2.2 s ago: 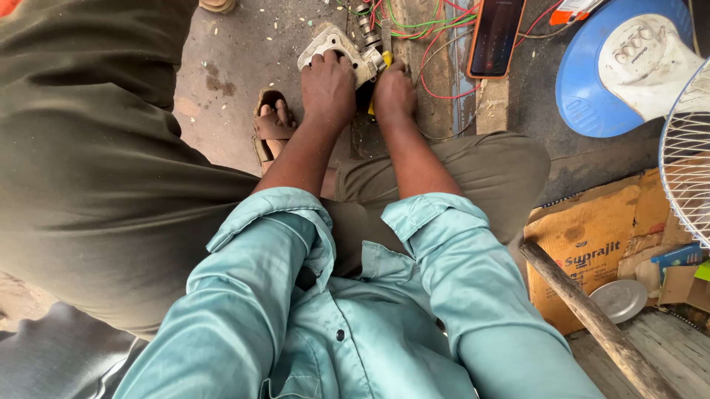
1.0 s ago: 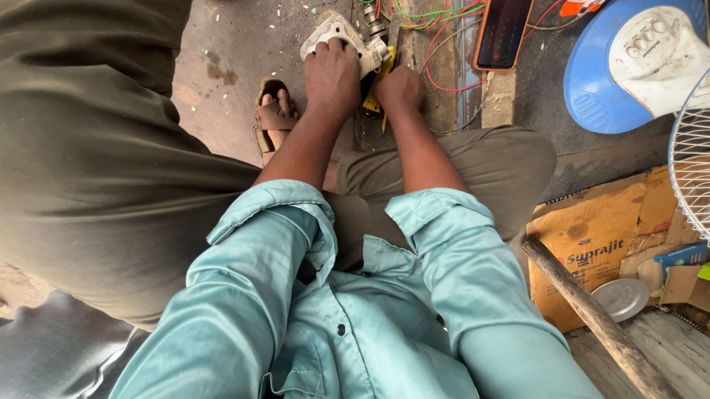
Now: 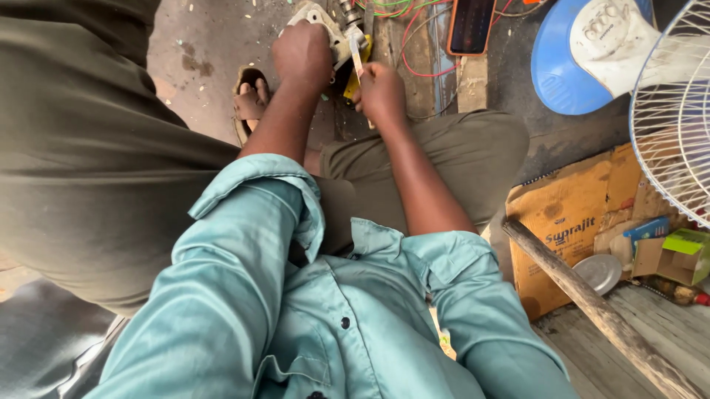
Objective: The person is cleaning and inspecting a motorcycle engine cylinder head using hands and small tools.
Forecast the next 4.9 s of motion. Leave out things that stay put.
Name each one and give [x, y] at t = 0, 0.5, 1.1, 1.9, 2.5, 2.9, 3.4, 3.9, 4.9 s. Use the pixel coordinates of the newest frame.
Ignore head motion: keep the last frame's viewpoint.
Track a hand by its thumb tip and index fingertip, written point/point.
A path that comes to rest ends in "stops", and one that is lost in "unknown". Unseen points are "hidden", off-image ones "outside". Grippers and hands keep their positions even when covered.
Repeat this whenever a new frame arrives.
left hand: [320, 62]/[316, 48] [319, 48]/[320, 46] [323, 46]/[324, 48] [329, 70]/[319, 44] [318, 41]/[319, 38] [319, 39]/[320, 37] [320, 35]/[319, 36] [323, 42]/[322, 41] [325, 38]/[326, 43]

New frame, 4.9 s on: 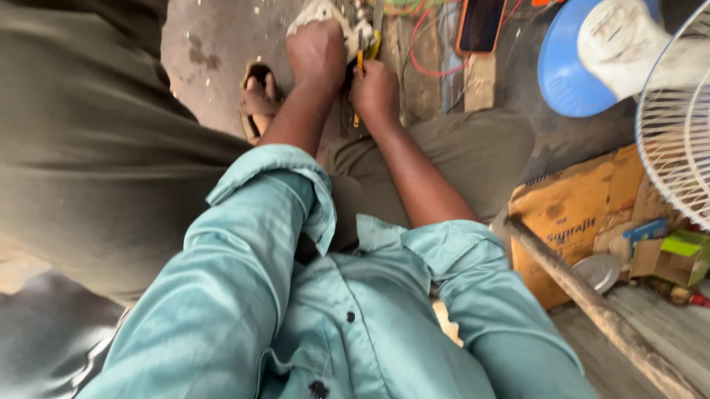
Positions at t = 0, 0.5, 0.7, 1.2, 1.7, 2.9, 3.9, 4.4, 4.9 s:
right hand: [355, 66]/[358, 75] [355, 61]/[359, 69] [355, 67]/[357, 72] [354, 69]/[356, 73] [359, 64]/[361, 69] [357, 75]/[355, 74] [355, 71]/[352, 79] [371, 77]/[370, 70] [355, 65]/[365, 29]

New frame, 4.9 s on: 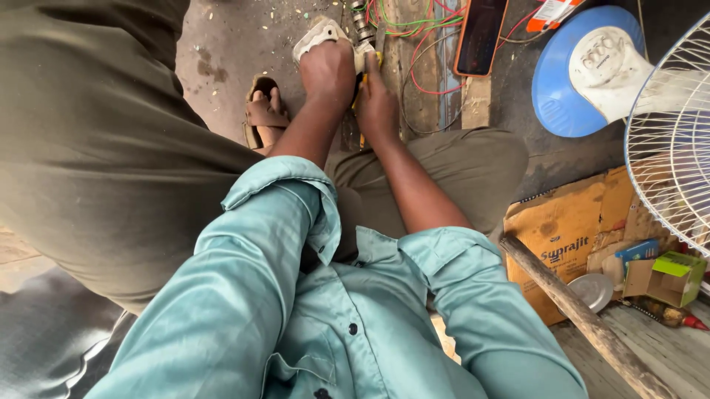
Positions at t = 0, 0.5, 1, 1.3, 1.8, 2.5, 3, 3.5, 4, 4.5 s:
right hand: [363, 85]/[374, 52] [370, 83]/[373, 83] [373, 74]/[367, 95] [365, 76]/[357, 94] [363, 73]/[353, 93] [367, 70]/[355, 94] [368, 70]/[361, 93] [367, 71]/[358, 95] stops

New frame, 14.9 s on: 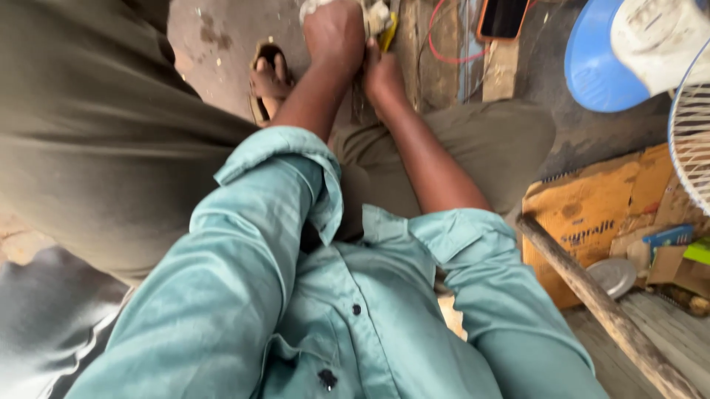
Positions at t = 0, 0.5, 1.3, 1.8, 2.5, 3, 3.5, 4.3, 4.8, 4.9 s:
orange hacksaw blade: [372, 44] [377, 38] [371, 44] [369, 48] [375, 36] [391, 46] [390, 43] [383, 42] [375, 44] [388, 47]
right hand: [371, 39]/[365, 73] [375, 34]/[374, 64] [371, 40]/[367, 66] [368, 42]/[366, 74] [374, 30]/[371, 57] [388, 41]/[378, 52] [389, 37]/[383, 58] [383, 38]/[378, 61] [374, 40]/[373, 68] [386, 41]/[384, 71]

